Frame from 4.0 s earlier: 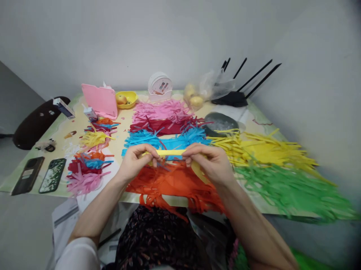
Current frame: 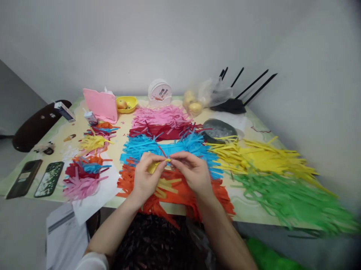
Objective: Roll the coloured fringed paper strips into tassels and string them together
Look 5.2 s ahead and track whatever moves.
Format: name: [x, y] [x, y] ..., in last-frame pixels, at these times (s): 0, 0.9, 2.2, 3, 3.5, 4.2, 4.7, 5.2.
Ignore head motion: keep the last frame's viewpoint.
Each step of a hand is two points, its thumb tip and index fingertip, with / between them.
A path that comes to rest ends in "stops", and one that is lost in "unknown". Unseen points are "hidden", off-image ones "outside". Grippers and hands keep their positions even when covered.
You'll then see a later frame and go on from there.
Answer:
yellow fringed paper tassel: [161, 174] [156, 186] [79, 190] hidden hidden hidden hidden hidden
green fringed paper tassel: [290, 200] [290, 200] [290, 200] [290, 200] [290, 200] [336, 196] [343, 197] [305, 182]
left hand: [166, 161]/[168, 162] [162, 171]/[160, 171] [64, 184]/[73, 178] [112, 175]/[109, 169] [307, 219]/[304, 219] [301, 204]/[288, 196] [298, 193]/[289, 192] unknown
right hand: [170, 162]/[169, 160] [161, 170]/[162, 170] [156, 179]/[155, 173] [273, 197]/[268, 193] [319, 216]/[304, 203] [316, 204]/[310, 204] [323, 206]/[318, 202] [302, 203]/[292, 192]

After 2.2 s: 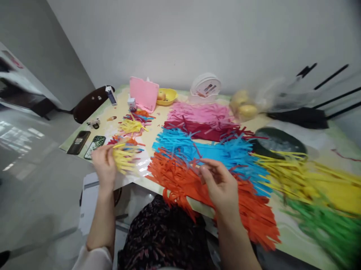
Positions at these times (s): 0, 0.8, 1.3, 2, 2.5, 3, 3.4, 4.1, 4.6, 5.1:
green fringed paper tassel: [330, 232] [330, 232] [330, 232] outside outside outside [279, 87] [202, 153] [214, 157] [223, 163]
left hand: [114, 149]/[119, 146] [157, 151]/[153, 146] outside outside outside unknown
right hand: [199, 167]/[198, 162] outside/[352, 231] outside outside outside outside outside [213, 154]/[204, 146] [245, 162]/[228, 148] [256, 165]/[235, 162]

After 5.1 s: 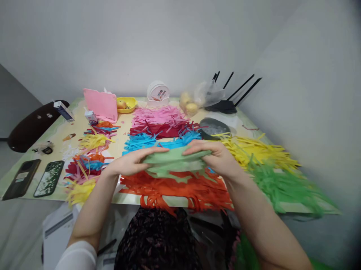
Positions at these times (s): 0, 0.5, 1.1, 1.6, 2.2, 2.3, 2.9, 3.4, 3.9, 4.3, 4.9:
green fringed paper tassel: [175, 161] [187, 162] [178, 160] [178, 160] [183, 158] [185, 159] [187, 157] [183, 157] [188, 162] [187, 162] [185, 161]
left hand: [153, 168]/[168, 151] [178, 166]/[172, 168] [171, 160]/[162, 161] [169, 159]/[161, 160] [176, 161]/[169, 160] [178, 160]/[169, 160] [168, 159]/[177, 157] [174, 157]/[172, 157] [180, 160]/[177, 162] [180, 161]/[175, 161] [176, 160]/[175, 163]
right hand: [198, 156]/[183, 158] [207, 158]/[191, 167] [185, 157]/[193, 160] [188, 158]/[197, 160] [194, 156]/[198, 157] [196, 154]/[199, 156] [209, 157]/[201, 161] [207, 159]/[198, 163] [200, 163]/[200, 164] [200, 161]/[199, 162] [205, 164]/[197, 166]

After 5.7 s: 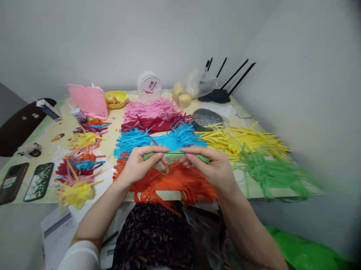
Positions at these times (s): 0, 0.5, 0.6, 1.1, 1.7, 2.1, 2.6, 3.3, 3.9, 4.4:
green fringed paper tassel: [174, 154] [171, 161] [173, 164] [171, 160] [170, 146] [153, 146] [154, 153] [155, 155] [152, 163] [152, 165]
left hand: [164, 155]/[169, 154] [160, 164]/[162, 169] [162, 165]/[166, 166] [165, 161]/[174, 161] [169, 147]/[175, 141] [143, 130]/[145, 132] [148, 132]/[152, 132] [159, 146]/[160, 147] [155, 158]/[156, 159] [155, 158]/[156, 157]
right hand: [185, 155]/[181, 153] [190, 162]/[181, 168] [189, 168]/[179, 174] [175, 165]/[172, 168] [171, 145]/[169, 146] [203, 109]/[201, 112] [197, 122]/[199, 121] [164, 145]/[166, 145] [158, 157]/[159, 157] [157, 155]/[158, 156]

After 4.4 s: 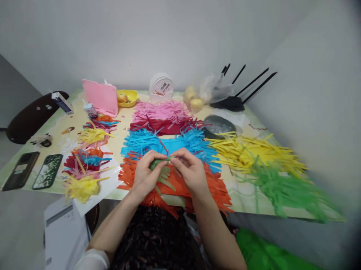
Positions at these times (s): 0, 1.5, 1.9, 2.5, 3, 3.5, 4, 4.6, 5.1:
green fringed paper tassel: [162, 168] hidden hidden hidden hidden [91, 143] stops
green fringed paper sheet: [289, 192] [289, 192] [289, 192] [298, 177] [293, 177] [234, 114] [173, 149] [161, 140] [164, 149]
right hand: [170, 159]/[169, 159] [225, 172]/[222, 171] [315, 203]/[310, 194] [313, 190]/[304, 187] [286, 192]/[278, 180] [280, 182]/[279, 182] [179, 152]/[172, 139] [172, 156]/[164, 149] [187, 145]/[185, 148]

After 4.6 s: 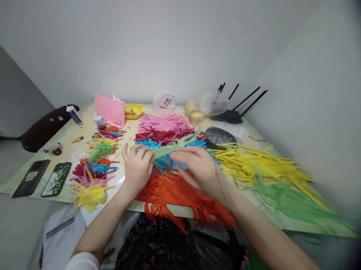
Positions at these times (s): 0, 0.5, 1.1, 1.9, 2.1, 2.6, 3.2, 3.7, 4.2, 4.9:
green fringed paper sheet: [168, 149] [171, 158] [173, 165] [181, 162] [183, 164] [189, 157] [183, 161] [184, 158] [189, 155] [190, 162]
left hand: [150, 159]/[154, 157] [152, 162]/[154, 162] [159, 162]/[157, 162] [160, 161]/[164, 162] [166, 172]/[176, 157] [177, 158]/[173, 161] [178, 158]/[164, 161] [178, 157]/[168, 160] [175, 156]/[183, 155] [178, 161]/[177, 165]
right hand: [181, 163]/[173, 156] [193, 154]/[191, 156] [184, 162]/[184, 164] [205, 161]/[199, 167] [210, 163]/[199, 173] [199, 155]/[192, 142] [191, 162]/[205, 163] [195, 157]/[205, 160] [214, 157]/[207, 159] [210, 164]/[206, 169]

